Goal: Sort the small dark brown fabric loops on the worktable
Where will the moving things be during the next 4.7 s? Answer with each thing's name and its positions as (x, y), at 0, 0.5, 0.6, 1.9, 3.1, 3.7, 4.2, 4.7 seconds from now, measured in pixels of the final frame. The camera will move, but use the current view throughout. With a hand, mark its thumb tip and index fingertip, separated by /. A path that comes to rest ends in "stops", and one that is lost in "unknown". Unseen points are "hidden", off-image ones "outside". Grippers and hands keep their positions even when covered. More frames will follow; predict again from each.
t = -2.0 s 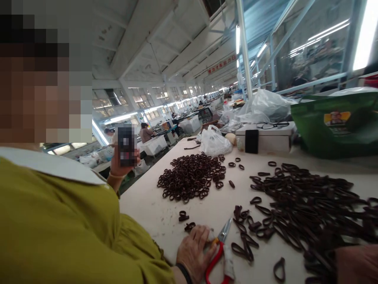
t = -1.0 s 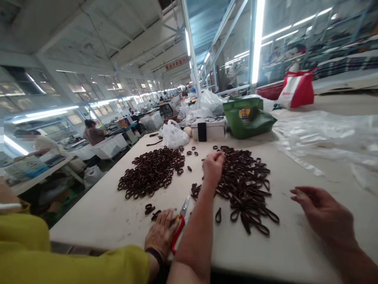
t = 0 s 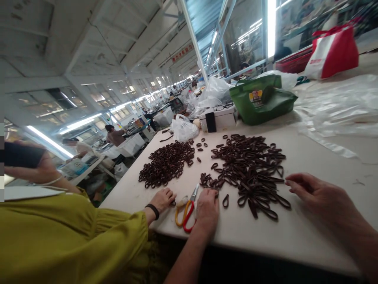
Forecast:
red and yellow handled scissors: (188, 208) (193, 208) (191, 207) (232, 135) hidden (246, 132) stops
small brown fabric loop: hidden hidden hidden hidden (183, 183) (179, 185) (176, 187) (191, 166)
left hand: (222, 203)/(221, 194) (191, 203)/(189, 194) (191, 205)/(189, 194) (233, 128)/(231, 129) (257, 126)/(254, 121) (187, 184)/(186, 178) (177, 201)/(179, 195) (197, 176)/(198, 170)
right hand: (288, 184)/(287, 181) (287, 184)/(285, 184) (286, 184)/(286, 185) (287, 188)/(282, 193) (282, 190)/(281, 193) (282, 191)/(283, 190) (286, 187)/(288, 187) (281, 181)/(284, 184)

